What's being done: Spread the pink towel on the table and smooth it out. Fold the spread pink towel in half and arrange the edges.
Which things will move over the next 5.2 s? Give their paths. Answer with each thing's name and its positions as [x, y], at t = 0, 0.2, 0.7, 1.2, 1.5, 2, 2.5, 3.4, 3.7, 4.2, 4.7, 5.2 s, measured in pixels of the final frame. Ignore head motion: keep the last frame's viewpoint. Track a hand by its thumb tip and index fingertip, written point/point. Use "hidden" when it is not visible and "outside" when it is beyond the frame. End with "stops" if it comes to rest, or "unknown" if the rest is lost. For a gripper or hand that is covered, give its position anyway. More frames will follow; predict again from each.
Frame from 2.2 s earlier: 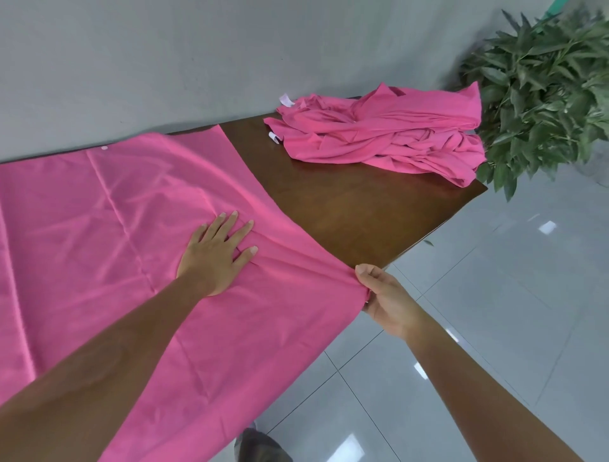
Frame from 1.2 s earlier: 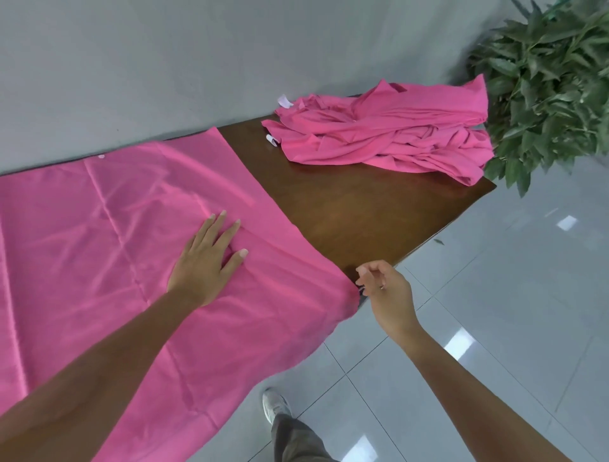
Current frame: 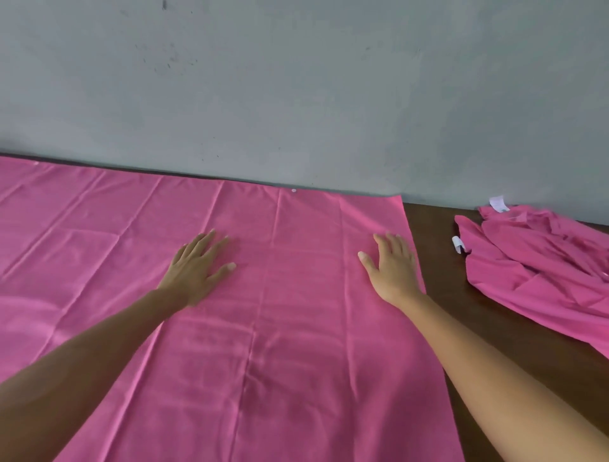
pink towel: [190, 319] [190, 319] [190, 319] [70, 301] [89, 301] [142, 286] [142, 286] [286, 342] [292, 342] [268, 315] [217, 303] [174, 296]
left hand: [232, 265]/[225, 236] [178, 265]/[172, 238] [21, 274]/[16, 250] outside [8, 267]/[8, 238] [97, 297]/[133, 263] [239, 332]/[253, 317] [426, 323]/[432, 321] [423, 319]/[424, 320] [399, 305]/[400, 301] [316, 282]/[307, 278] [252, 271]/[239, 264]
right hand: [363, 252]/[377, 236] [314, 261]/[326, 240] [161, 287]/[180, 256] [138, 274]/[164, 248] [139, 281]/[169, 253] [191, 357]/[227, 317] [327, 436]/[354, 420] outside outside outside outside outside

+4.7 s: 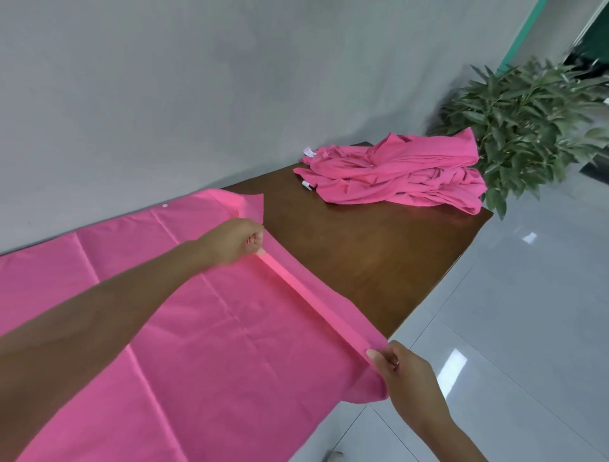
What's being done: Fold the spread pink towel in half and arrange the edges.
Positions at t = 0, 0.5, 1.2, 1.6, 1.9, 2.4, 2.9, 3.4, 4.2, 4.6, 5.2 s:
pink towel: [171, 338] [125, 361] outside outside outside outside outside outside outside outside outside
left hand: [256, 249]/[249, 250] [210, 267]/[199, 267] outside outside outside unknown
right hand: [370, 352]/[382, 371] [346, 403]/[372, 432] outside outside unknown

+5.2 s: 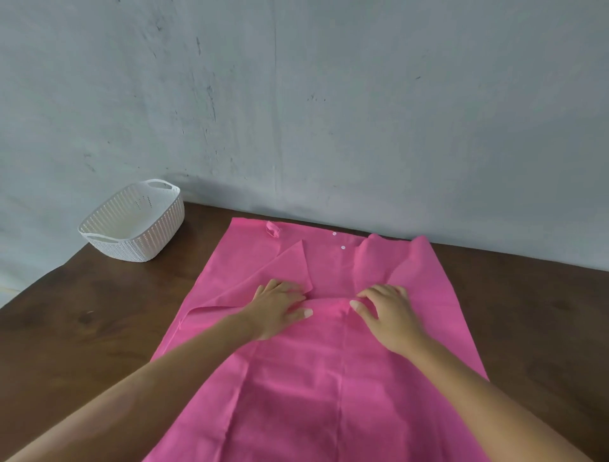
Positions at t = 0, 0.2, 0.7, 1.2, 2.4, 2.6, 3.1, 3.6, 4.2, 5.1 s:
pink towel: [314, 357] [317, 353] [302, 340] [293, 326] [294, 332] [294, 339] [304, 342] [310, 342] [322, 346] [310, 372]
left hand: [312, 310]/[307, 297] [310, 303]/[303, 296] [268, 268]/[261, 269] [240, 238]/[232, 234] [242, 239]/[246, 233] [244, 251]/[252, 245] [233, 249]/[233, 251] [229, 244]/[230, 246] [232, 260]/[231, 265] [237, 286]/[234, 284]
right hand: [351, 299]/[358, 300] [349, 282]/[353, 293] [271, 214]/[270, 237] [274, 195]/[266, 222] [291, 176]/[288, 184] [302, 199]/[300, 203] [392, 239]/[394, 247] [396, 255]/[394, 246] [410, 288]/[419, 291] [452, 328]/[425, 311]

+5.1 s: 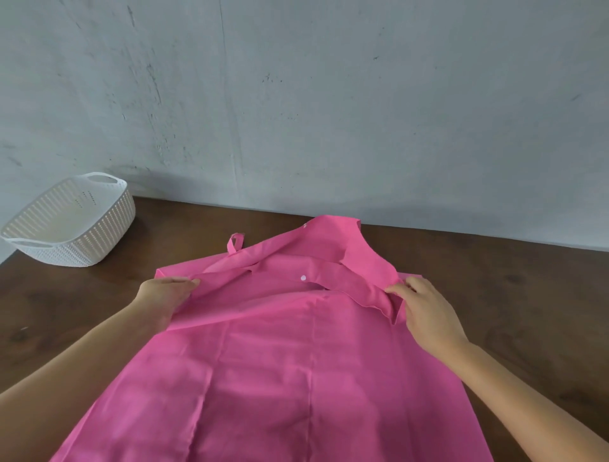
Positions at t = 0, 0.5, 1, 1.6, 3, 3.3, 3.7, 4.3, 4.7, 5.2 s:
pink towel: [281, 367] [279, 373] [273, 390] outside outside outside outside outside outside outside
left hand: [199, 284]/[195, 282] [174, 304]/[170, 311] [143, 307]/[154, 309] [68, 408]/[58, 412] outside outside outside outside outside outside
right hand: [417, 309]/[391, 295] [434, 290]/[436, 297] [458, 318]/[432, 301] [494, 461]/[456, 437] outside outside outside outside outside outside

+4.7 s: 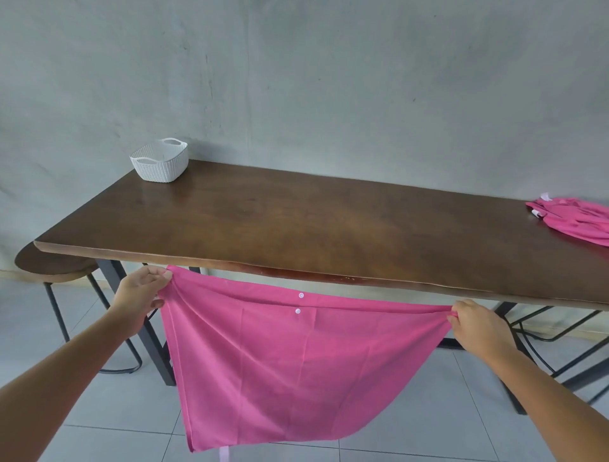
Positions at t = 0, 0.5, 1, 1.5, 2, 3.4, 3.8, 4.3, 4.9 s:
pink towel: [290, 362] [294, 336] [294, 321] [295, 319] [303, 315] [324, 316] [320, 305] [321, 282] [318, 255]
left hand: [171, 275]/[170, 279] [170, 253]/[169, 256] [176, 244]/[176, 247] [180, 238]/[177, 238] [190, 232]/[188, 234] [223, 225]/[226, 224] [230, 209]/[234, 206] [245, 191]/[248, 188] [257, 171]/[259, 169]
right hand: [451, 313]/[459, 321] [439, 301]/[444, 312] [425, 289]/[430, 297] [422, 283]/[421, 287] [428, 270]/[429, 275] [429, 248]/[429, 251] [416, 229]/[415, 232] [408, 209]/[407, 211] [397, 187]/[399, 185]

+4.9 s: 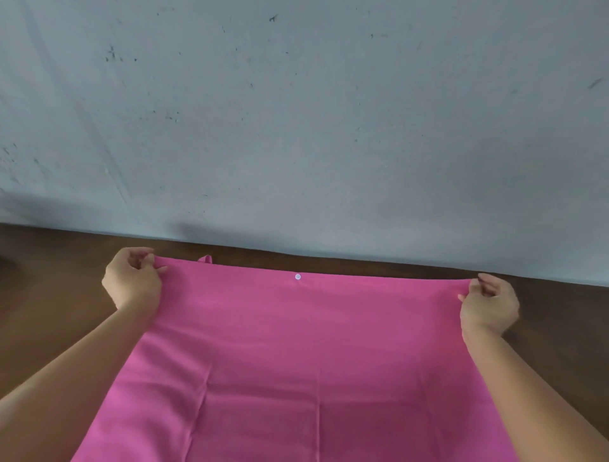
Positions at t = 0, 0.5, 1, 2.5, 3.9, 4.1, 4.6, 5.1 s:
pink towel: [304, 376] [304, 360] [302, 394] [302, 394] [319, 431] [324, 434] outside outside
left hand: [151, 260]/[155, 252] [164, 238]/[164, 232] [218, 278]/[216, 262] outside [544, 454]/outside [541, 458]/outside outside outside
right hand: [477, 284]/[480, 276] [467, 269]/[469, 262] [462, 302]/[467, 288] outside outside unknown

